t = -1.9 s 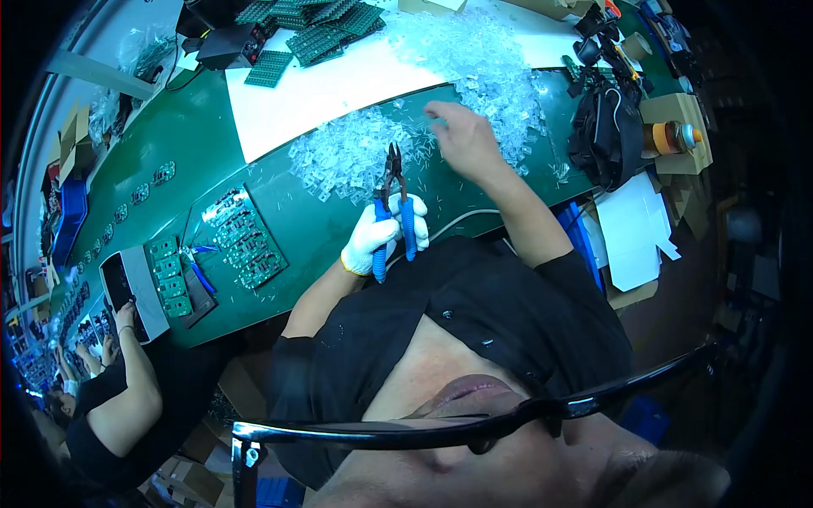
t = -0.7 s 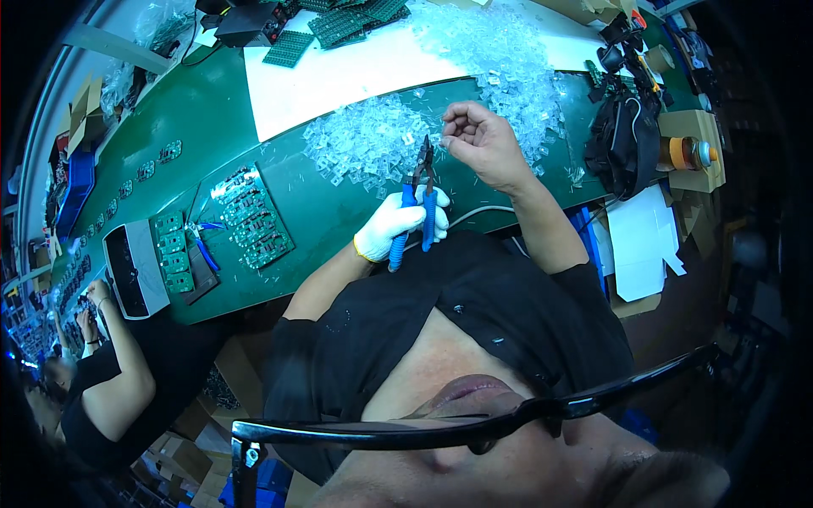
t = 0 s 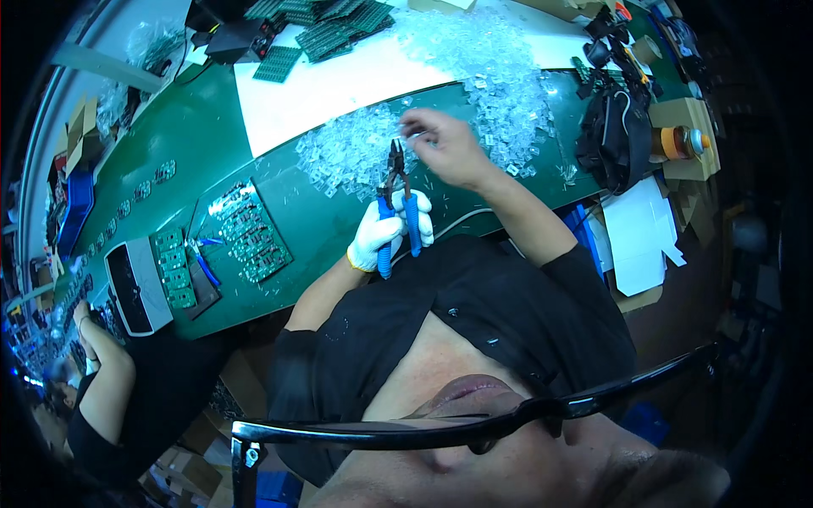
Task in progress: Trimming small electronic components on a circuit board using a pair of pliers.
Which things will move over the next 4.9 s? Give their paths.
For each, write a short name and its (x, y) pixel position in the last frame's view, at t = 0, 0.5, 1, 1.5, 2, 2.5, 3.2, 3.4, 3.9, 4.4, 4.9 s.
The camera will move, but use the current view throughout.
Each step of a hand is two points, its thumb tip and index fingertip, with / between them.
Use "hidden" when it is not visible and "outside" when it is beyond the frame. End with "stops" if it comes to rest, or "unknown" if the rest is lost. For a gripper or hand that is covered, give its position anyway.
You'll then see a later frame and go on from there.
small clear plastic piece: hidden hidden (459, 122) (434, 133) (423, 147) (426, 149) hidden hidden hidden hidden hidden
small clear plastic piece: hidden hidden hidden hidden hidden hidden hidden (465, 120) (459, 126) (439, 120) (428, 137)
left hand: (394, 222)/(425, 204) (396, 225)/(427, 206) (403, 221)/(431, 206) (408, 221)/(433, 207) (411, 222)/(434, 207) (410, 218)/(421, 209) (397, 226)/(424, 205) (400, 227)/(427, 207) (401, 226)/(428, 207) (404, 222)/(430, 207) (410, 221)/(434, 207)
right hand: (413, 142)/(403, 124) (477, 102)/(470, 95) (460, 127)/(453, 114) (438, 139)/(431, 123) (425, 151)/(425, 143) (427, 151)/(427, 141) (462, 115)/(461, 99) (469, 126)/(467, 111) (467, 125)/(463, 124) (445, 123)/(436, 118) (434, 132)/(428, 129)

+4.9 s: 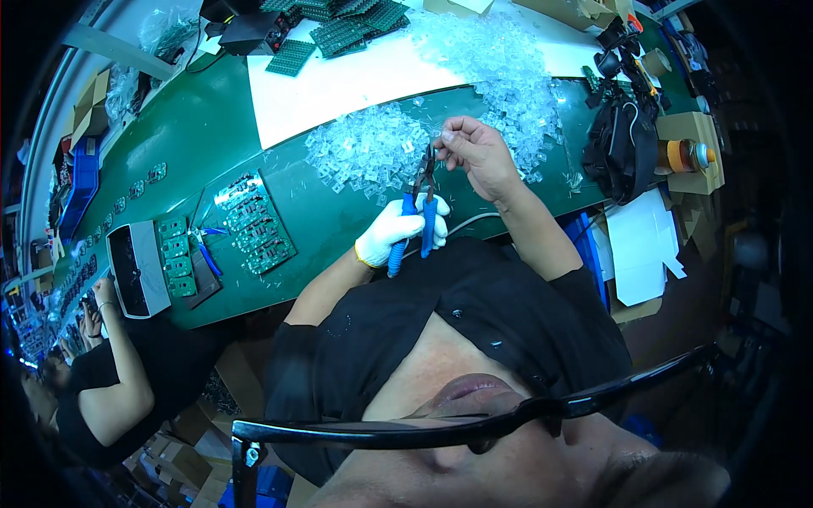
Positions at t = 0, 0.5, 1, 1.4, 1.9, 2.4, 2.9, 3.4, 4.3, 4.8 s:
blue-handled cutting pliers: (420, 203) (417, 202) (404, 198) (406, 201) (411, 202) (418, 203) (422, 206) (416, 205) stops
small clear plastic piece: hidden hidden hidden hidden hidden (452, 138) (439, 154) (442, 149) (398, 141) hidden
left hand: (416, 220)/(441, 208) (419, 218)/(441, 206) (403, 218)/(430, 206) (399, 223)/(432, 206) (404, 224)/(435, 208) (415, 220)/(442, 209) (423, 223)/(444, 212) (423, 223)/(438, 208) (408, 231)/(435, 208) (407, 228)/(434, 209)
right hand: (444, 133)/(439, 130) (437, 145)/(434, 141) (435, 143)/(431, 137) (458, 131)/(450, 113) (488, 117)/(485, 104) (461, 141)/(457, 128) (443, 157)/(444, 133) (448, 151)/(446, 122) (406, 145)/(404, 126) (477, 144)/(471, 131)

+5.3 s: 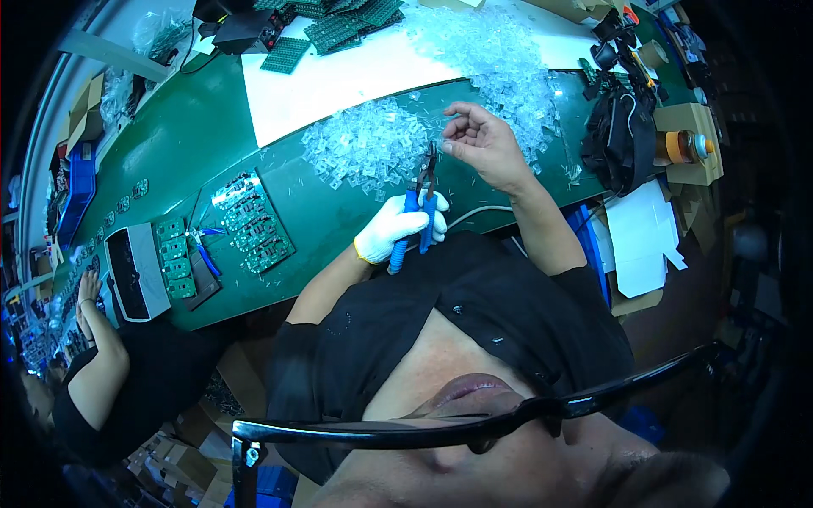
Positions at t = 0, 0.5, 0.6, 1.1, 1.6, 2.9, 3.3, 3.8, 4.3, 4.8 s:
blue-handled cutting pliers: (420, 199) (419, 199) (420, 200) (421, 200) (414, 200) (408, 195) (415, 197) (416, 199) (417, 200) (405, 193)
small clear plastic piece: hidden hidden hidden hidden hidden (475, 111) (450, 126) (435, 138) stops
left hand: (423, 215)/(441, 203) (423, 216)/(441, 203) (423, 215)/(441, 203) (423, 218)/(442, 203) (426, 217)/(432, 210) (405, 212)/(431, 198) (417, 214)/(437, 201) unknown
right hand: (446, 147)/(441, 114) (446, 144)/(444, 104) (445, 144)/(447, 103) (440, 151)/(440, 103) (445, 149)/(445, 92) (479, 115)/(471, 102) (458, 126)/(446, 115) (443, 136)/(438, 124) (436, 147)/(435, 135) (434, 143)/(436, 131)

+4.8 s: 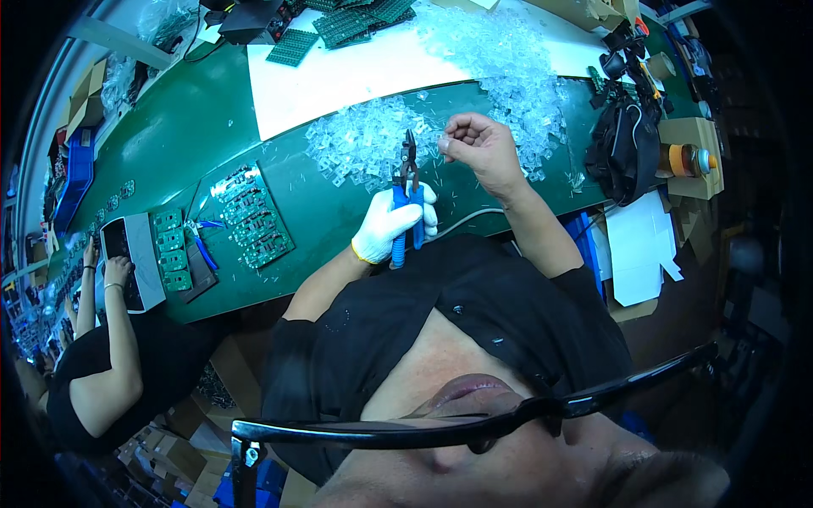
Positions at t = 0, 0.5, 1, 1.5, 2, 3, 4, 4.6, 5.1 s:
blue-handled cutting pliers: (408, 193) (415, 199) (402, 198) (408, 196) (421, 200) (409, 196) (424, 204) (423, 203) (411, 198)
small clear plastic piece: (441, 142) (433, 143) (407, 131) hidden hidden hidden hidden hidden hidden
small clear plastic piece: hidden hidden hidden (476, 115) (443, 144) (418, 130) hidden hidden hidden
small clear plastic piece: hidden hidden hidden hidden hidden hidden (465, 129) (444, 147) (428, 127)
left hand: (418, 207)/(430, 198) (427, 213)/(435, 205) (403, 220)/(427, 199) (406, 217)/(431, 200) (425, 217)/(445, 203) (412, 220)/(431, 201) (428, 219)/(444, 206) (432, 221)/(441, 209) (414, 223)/(434, 204)
right hand: (440, 145)/(443, 133) (435, 144)/(436, 135) (411, 140)/(410, 125) (481, 124)/(477, 110) (449, 148)/(450, 116) (424, 137)/(418, 117) (474, 125)/(475, 100) (448, 149)/(444, 109) (428, 132)/(422, 109)

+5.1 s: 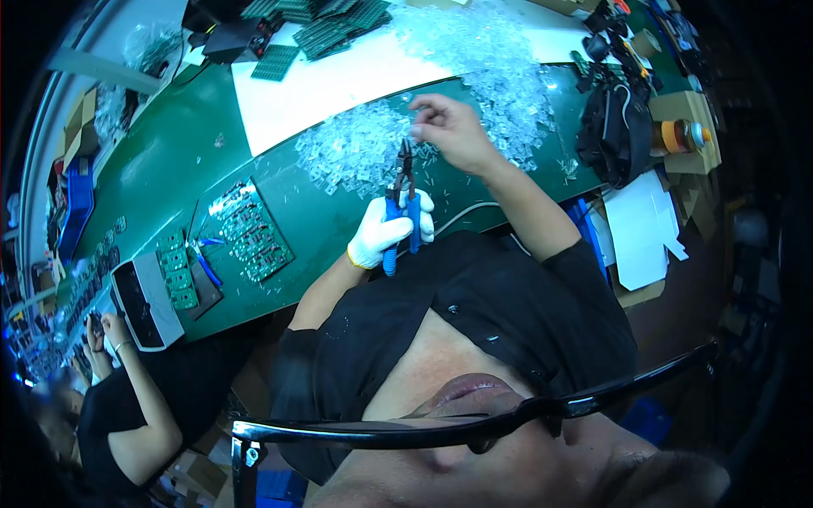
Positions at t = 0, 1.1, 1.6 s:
small clear plastic piece: hidden (444, 131) (423, 146)
left hand: (406, 224)/(425, 203) (418, 218)/(435, 204) (422, 216)/(431, 205)
right hand: (413, 133)/(404, 110) (450, 130)/(441, 121) (429, 144)/(425, 137)

